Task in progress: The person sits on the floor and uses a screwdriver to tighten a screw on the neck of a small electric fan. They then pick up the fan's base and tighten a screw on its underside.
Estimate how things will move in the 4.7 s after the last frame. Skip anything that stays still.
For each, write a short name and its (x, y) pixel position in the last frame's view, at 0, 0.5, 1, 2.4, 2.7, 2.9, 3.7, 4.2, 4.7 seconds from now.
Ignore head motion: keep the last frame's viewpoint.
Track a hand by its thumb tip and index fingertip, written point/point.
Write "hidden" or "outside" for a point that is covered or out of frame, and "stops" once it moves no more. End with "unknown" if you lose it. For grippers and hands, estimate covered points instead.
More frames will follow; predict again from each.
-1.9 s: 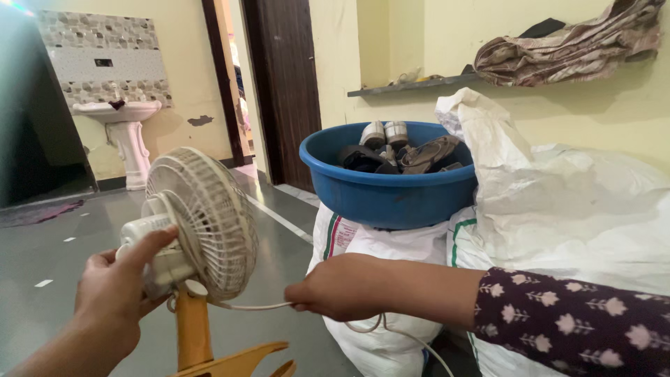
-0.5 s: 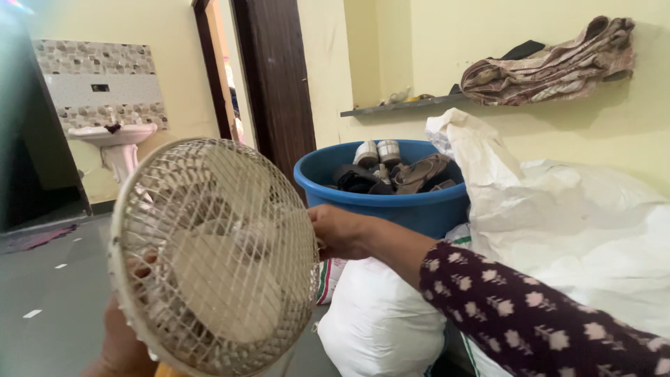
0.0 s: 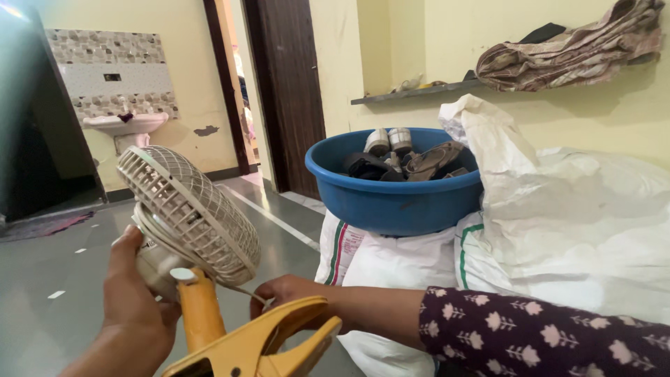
small white fan with yellow clip and cord: (188, 246) (180, 262) (236, 303) (225, 313) (278, 318) (297, 315) (319, 341) (306, 298) (230, 269)
left hand: (130, 233)/(157, 242) (194, 269)/(111, 259) (215, 323)/(200, 261) (218, 341)/(195, 276) (260, 358)/(253, 279) (274, 359)/(292, 281) (261, 358)/(301, 307) (291, 348)/(273, 267) (226, 259)/(168, 293)
right hand: (257, 327)/(252, 325) (288, 297)/(289, 292) (338, 167)/(339, 172) (331, 212)/(330, 211) (314, 202)/(317, 200) (289, 213)/(295, 209) (252, 275)/(254, 269) (292, 195)/(307, 205) (337, 240)/(338, 256)

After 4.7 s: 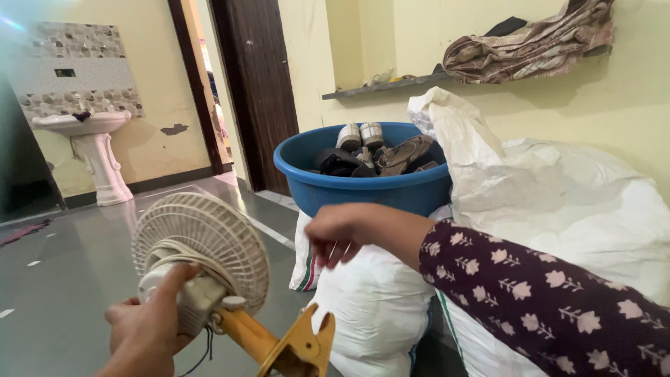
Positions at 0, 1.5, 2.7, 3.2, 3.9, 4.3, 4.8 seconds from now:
small white fan with yellow clip and cord: (201, 278) (201, 207) (341, 123) (346, 135) (369, 142) (361, 146) (369, 145)
left hand: (195, 267)/(135, 307) (206, 218)/(211, 224) (351, 123)/(341, 155) (361, 146)/(348, 154) (347, 162)/(349, 115) (365, 187)/(340, 134) (349, 185)/(351, 140)
right hand: (313, 240)/(315, 256) (232, 264)/(261, 244) (390, 149)/(388, 129) (389, 154)/(385, 131) (389, 154)/(416, 111) (403, 143)/(438, 118) (404, 172)/(431, 127)

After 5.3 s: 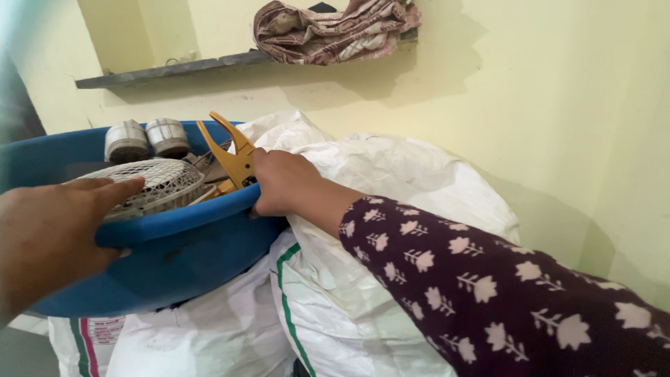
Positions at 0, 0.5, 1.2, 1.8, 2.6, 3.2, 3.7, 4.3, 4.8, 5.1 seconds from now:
small white fan with yellow clip and cord: (157, 186) (156, 189) (150, 186) (145, 188) (109, 254) stops
left hand: (116, 255)/(132, 185) (119, 254)/(137, 179) (94, 244)/(120, 212) (98, 252)/(125, 226) outside outside outside outside outside outside
right hand: (257, 215)/(264, 167) (256, 211)/(237, 137) (189, 237)/(170, 199) (187, 239)/(170, 207) (66, 353)/outside outside outside outside outside outside

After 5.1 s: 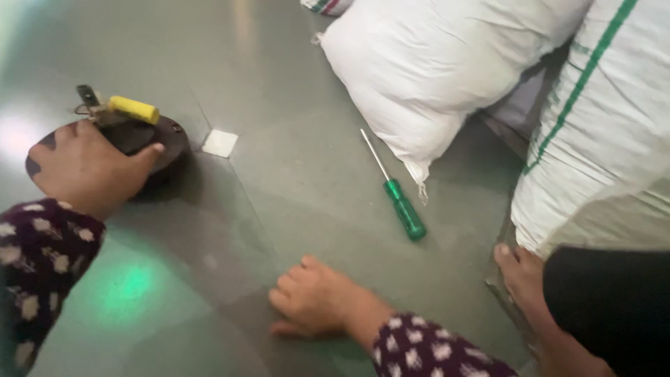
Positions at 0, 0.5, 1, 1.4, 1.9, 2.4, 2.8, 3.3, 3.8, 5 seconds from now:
brown ceiling fan motor with yellow capacitor: (113, 149) (95, 157) (80, 166) (87, 158) (95, 158) (107, 162) (124, 172) (4, 43) hidden outside
black-handled screwdriver: hidden hidden (241, 218) (241, 214) (220, 206) (217, 208) (233, 223) (201, 151) hidden hidden
left hand: (156, 156)/(80, 130) (145, 180)/(39, 158) (98, 187)/(10, 190) (52, 163)/(64, 196) (51, 164)/(74, 214) (48, 156)/(66, 191) (70, 171)/(83, 186) outside unknown
right hand: (273, 328)/(291, 301) (219, 218)/(240, 205) (184, 152)/(219, 170) (195, 166)/(215, 176) (177, 164)/(191, 179) (178, 168)/(191, 185) (198, 188)/(206, 196) (160, 44)/(169, 64) unknown

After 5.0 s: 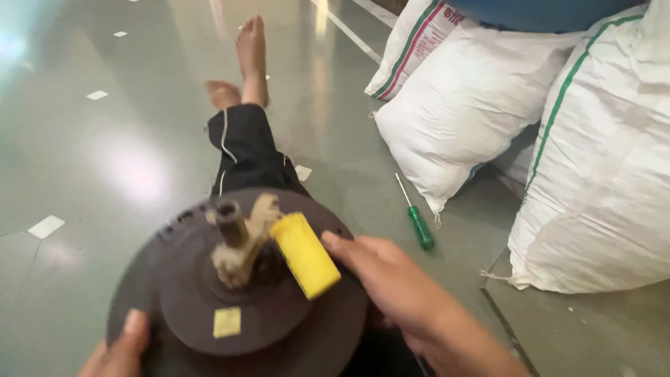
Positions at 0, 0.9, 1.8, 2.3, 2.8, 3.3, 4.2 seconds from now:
brown ceiling fan motor with yellow capacitor: (239, 293) (266, 287) (284, 286) (286, 281) (286, 282) (287, 284) (277, 284)
black-handled screwdriver: (419, 358) (398, 221) (329, 303) (318, 298) (319, 303) (319, 304) (288, 305)
left hand: (131, 291)/(146, 287) (216, 295)/(164, 268) (258, 372)/(176, 304) (264, 368)/(249, 335) (258, 367)/(251, 339) (261, 367)/(250, 339) (264, 363)/(256, 340)
right hand: (334, 236)/(320, 267) (361, 219)/(379, 224) (349, 284)/(343, 248) (340, 281)/(336, 256) (344, 281)/(341, 261) (338, 284)/(322, 264) (291, 313)/(284, 293)

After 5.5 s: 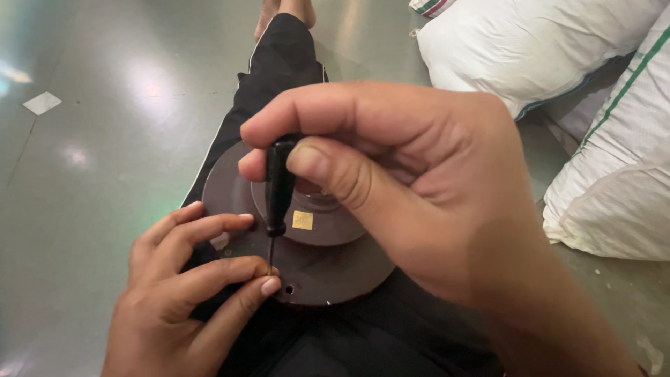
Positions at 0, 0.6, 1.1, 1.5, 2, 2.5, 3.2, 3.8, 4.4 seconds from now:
black-handled screwdriver: (276, 215) (284, 216) (298, 192) (301, 207) (291, 197) (322, 193) (333, 211) (328, 220) (304, 209)
left hand: (274, 286)/(267, 265) (275, 291)/(268, 271) (276, 290)/(269, 268) (274, 289)/(265, 268) (259, 297)/(249, 273) (273, 314)/(255, 278) (279, 311)/(263, 274) (280, 312)/(262, 271) (275, 305)/(264, 277)
right hand: (306, 157)/(269, 130) (315, 183)/(276, 141) (266, 203)/(218, 116) (330, 180)/(266, 109) (273, 213)/(283, 161) (356, 150)/(288, 126) (429, 104)/(395, 150) (426, 118)/(393, 164) (306, 185)/(271, 207)

